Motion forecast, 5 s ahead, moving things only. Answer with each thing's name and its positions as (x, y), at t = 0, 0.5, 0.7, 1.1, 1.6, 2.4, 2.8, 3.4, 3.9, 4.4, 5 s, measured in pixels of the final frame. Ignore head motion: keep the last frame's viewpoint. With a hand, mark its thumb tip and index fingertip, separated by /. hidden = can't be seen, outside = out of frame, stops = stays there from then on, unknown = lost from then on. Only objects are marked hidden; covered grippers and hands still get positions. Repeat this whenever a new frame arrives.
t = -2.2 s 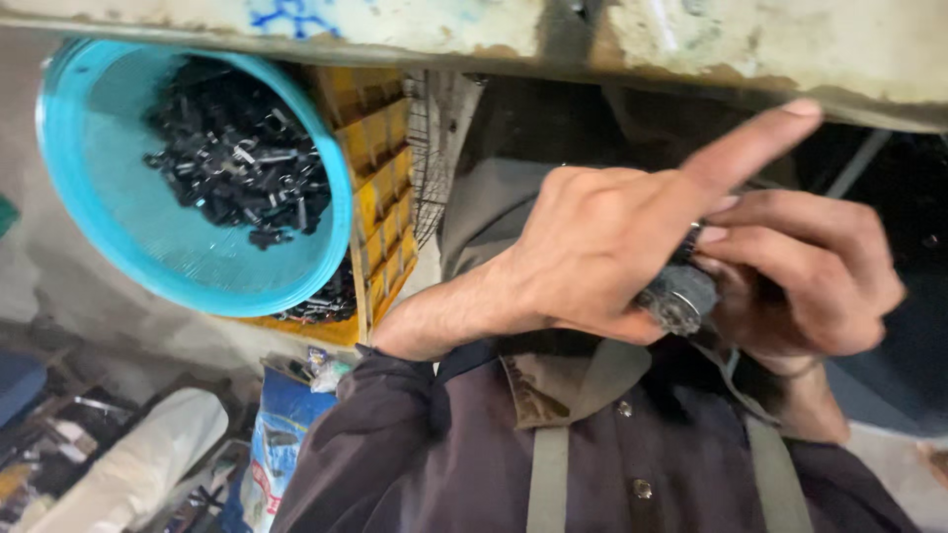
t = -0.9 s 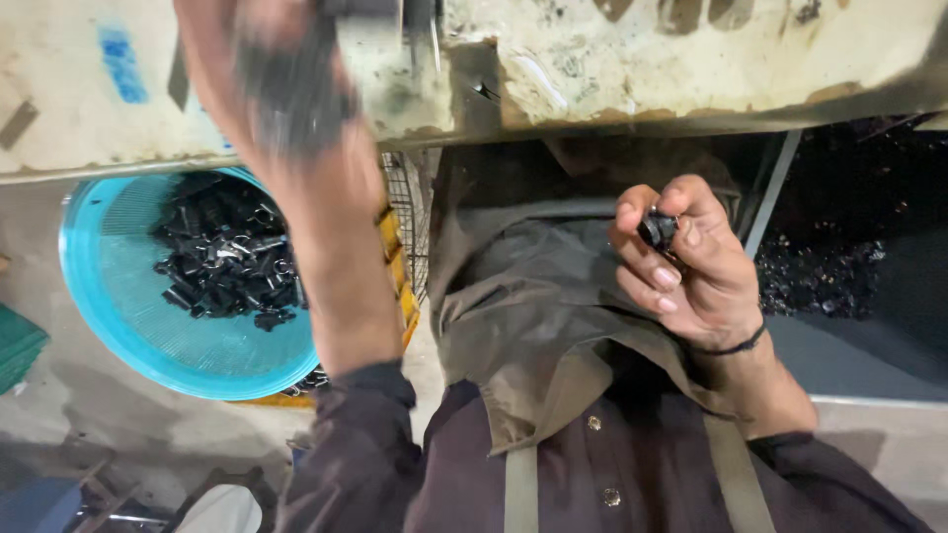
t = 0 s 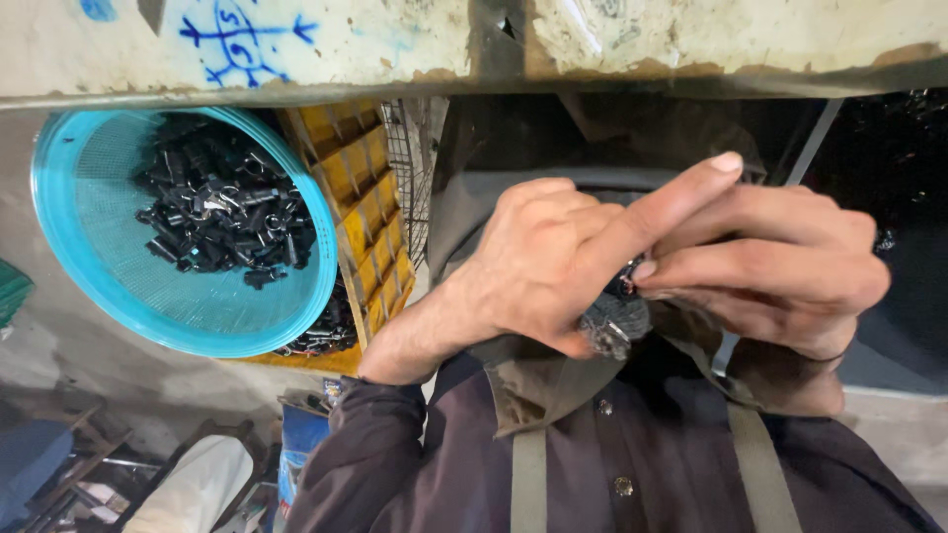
black cylindrical lock housing: hidden hidden hidden hidden hidden (391, 96) (621, 239) hidden hidden hidden hidden
black cylindrical lock housing: hidden hidden hidden hidden hidden hidden hidden hidden hidden outside (641, 244)
round black contact cap: hidden hidden (686, 184) (762, 201) (718, 214) hidden hidden hidden hidden hidden hidden
round black contact cap: hidden hidden hidden hidden hidden (686, 184) (683, 239) hidden hidden hidden hidden
round black contact cap: hidden hidden hidden hidden hidden hidden hidden hidden (694, 170) (726, 164) (657, 243)
left hand: (600, 339)/(686, 163) (401, 251)/(361, 158) (387, 172)/(333, 61) outside (658, 229)/(658, 129) (456, 94)/(405, 39) (642, 288)/(667, 134) (577, 316)/(673, 137) (406, 36)/outside outside (660, 280)/(673, 135)
right hand: (657, 283)/(657, 259) (706, 190)/(717, 142) (733, 175)/(680, 154) (800, 208)/(787, 179) (729, 237)/(750, 207) (732, 189)/(679, 143) (702, 252)/(708, 227) (611, 268)/(593, 247) (744, 174)/(698, 156) (776, 167)/(723, 133) (678, 241)/(698, 221)

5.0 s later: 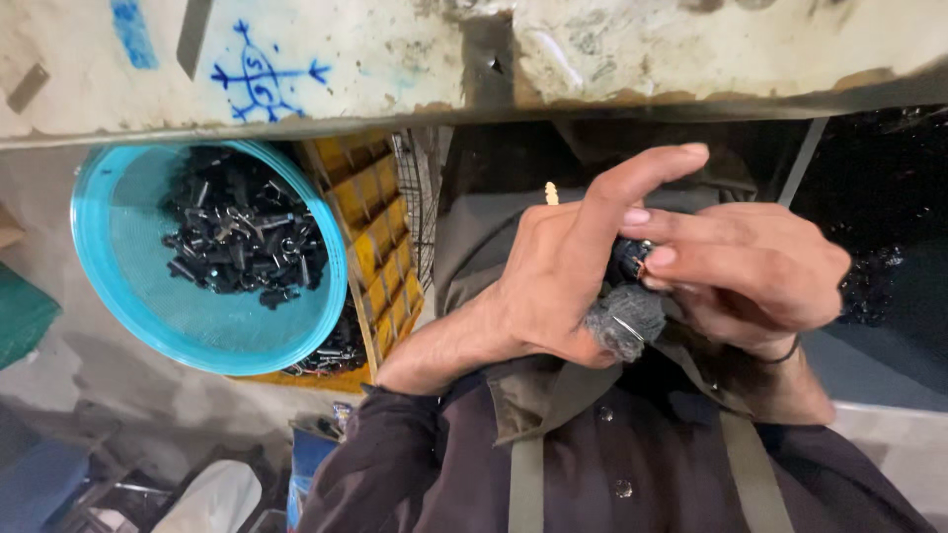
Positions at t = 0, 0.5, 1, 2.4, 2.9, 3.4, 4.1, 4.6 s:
black cylindrical lock housing: hidden hidden hidden hidden outside (640, 220) (652, 276) hidden
round black contact cap: hidden hidden hidden hidden outside (748, 190) (663, 277) hidden
handful of black contact caps: hidden hidden hidden (848, 208) outside (734, 249) (750, 262) (764, 273)
left hand: (645, 294)/(646, 160) (638, 314)/(678, 155) (543, 346)/(634, 182) outside (749, 1)/outside (690, 245)/(673, 203) (664, 313)/(700, 183) (655, 296)/(684, 226)
right hand: (660, 257)/(675, 238) (645, 264)/(656, 257) (619, 299)/(613, 281) (883, 178)/(888, 159) outside (785, 201)/(759, 169) (665, 276)/(690, 262) (690, 267)/(689, 241)

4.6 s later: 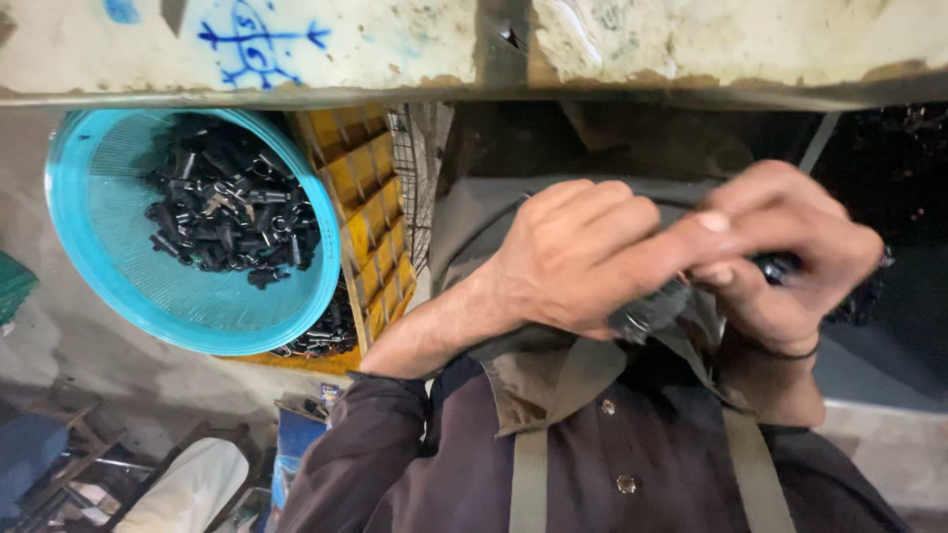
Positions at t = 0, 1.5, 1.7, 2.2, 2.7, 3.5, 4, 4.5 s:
round black contact cap: hidden hidden hidden (673, 169) (716, 202) hidden hidden hidden
round black contact cap: hidden hidden hidden hidden hidden hidden (674, 230) (746, 187)
handful of black contact caps: (773, 268) hidden hidden (690, 230) (728, 245) (704, 257) (689, 264) hidden
left hand: (658, 287)/(697, 216) (622, 338)/(683, 170) (588, 349)/(692, 195) (344, 141)/(317, 54) outside (556, 330)/(654, 192) unknown
right hand: (698, 259)/(698, 232) (633, 277)/(649, 259) (631, 293)/(622, 260) (724, 165)/(656, 150) (768, 206)/(731, 185) (641, 317)/(621, 271) (728, 212)/(662, 214) (784, 198)/(771, 145)

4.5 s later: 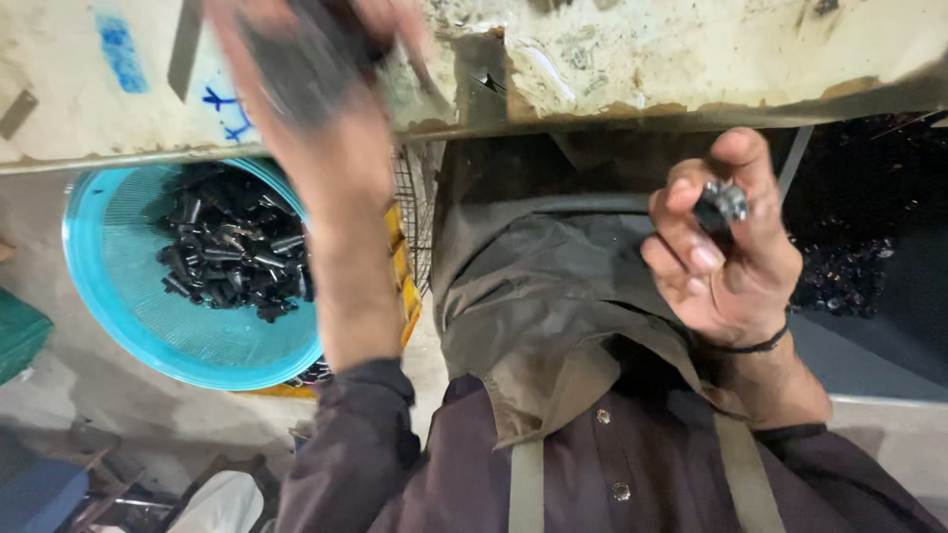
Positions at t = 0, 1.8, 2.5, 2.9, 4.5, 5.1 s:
round black contact cap: hidden (698, 203) (677, 252) hidden hidden hidden
round black contact cap: hidden hidden hidden hidden (707, 211) (615, 300)
right hand: (756, 214)/(739, 165) (755, 152)/(697, 201) (672, 260)/(689, 240) (618, 279)/(626, 261) (760, 219)/(733, 209) (630, 296)/(631, 278)

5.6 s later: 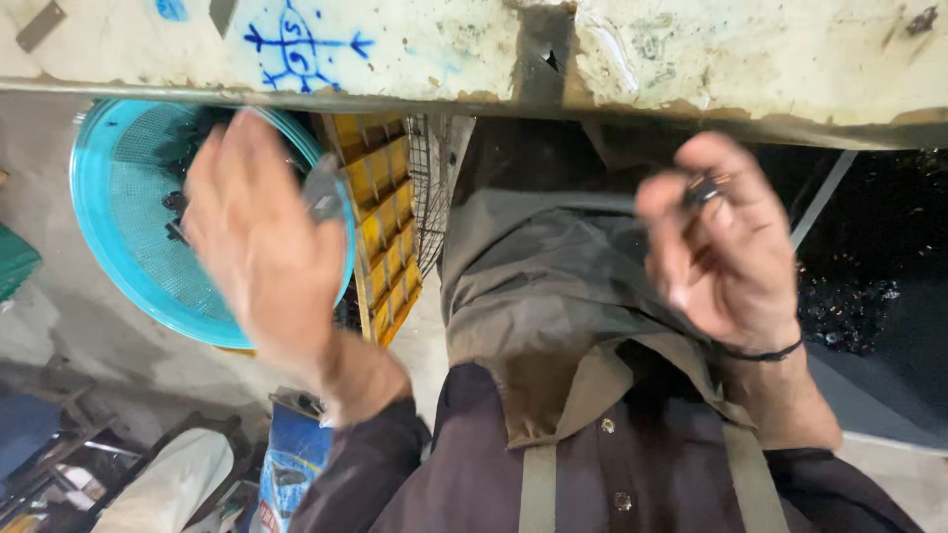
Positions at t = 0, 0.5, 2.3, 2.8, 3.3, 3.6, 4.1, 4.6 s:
black cylindrical lock housing: hidden hidden hidden hidden hidden (717, 129) (673, 213) (680, 288)
round black contact cap: (704, 190) (740, 235) hidden hidden hidden hidden hidden hidden
round black contact cap: hidden hidden hidden hidden outside (922, 292) (748, 235) (696, 293)
handful of black contact caps: hidden hidden hidden (809, 260) (911, 300) (892, 316) hidden hidden
right hand: (741, 206)/(709, 149) (769, 256)/(781, 239) (716, 197)/(721, 195) (843, 232)/(832, 219) outside outside/(928, 299) (793, 258)/(780, 231) (715, 303)/(736, 284)

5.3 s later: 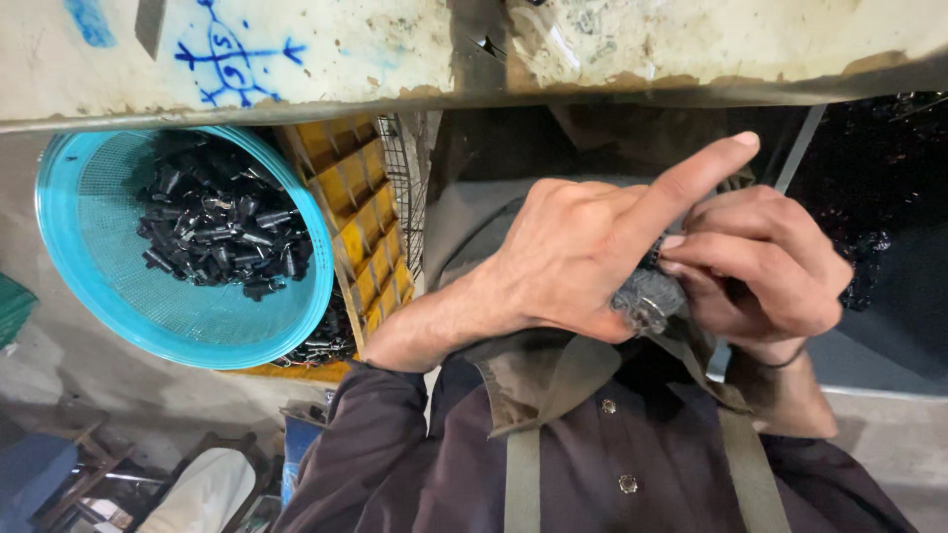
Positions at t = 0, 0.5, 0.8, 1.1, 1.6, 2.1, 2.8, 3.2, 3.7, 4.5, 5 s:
black cylindrical lock housing: outside outside outside outside (617, 271) (610, 265) hidden hidden hidden hidden hidden
round black contact cap: hidden (701, 150) (692, 168) (698, 178) (635, 267) hidden hidden hidden hidden hidden hidden
round black contact cap: hidden hidden hidden hidden hidden hidden (645, 186) (726, 185) (691, 195) hidden hidden
handful of black contact caps: hidden (699, 214) (687, 241) (702, 242) hidden hidden (673, 239) (710, 243) (700, 255) (690, 247) (683, 241)
left hand: (636, 302)/(711, 153) (359, 253)/(297, 167) (460, 104)/(466, 13) (512, 51)/(490, 11) (618, 335)/(655, 161) (591, 316)/(646, 151) (335, 151)/(291, 77) outside (600, 216)/(573, 98) (554, 341)/(644, 179) (339, 168)/(275, 80)
right hand: (653, 252)/(685, 243) (734, 182)/(685, 118) (739, 152)/(674, 145) (732, 195)/(734, 166) (640, 260)/(654, 248) (616, 254)/(634, 244) (693, 176)/(652, 168) (759, 193)/(728, 125) (739, 195)/(717, 172) (607, 281)/(595, 261) (716, 176)/(678, 174)

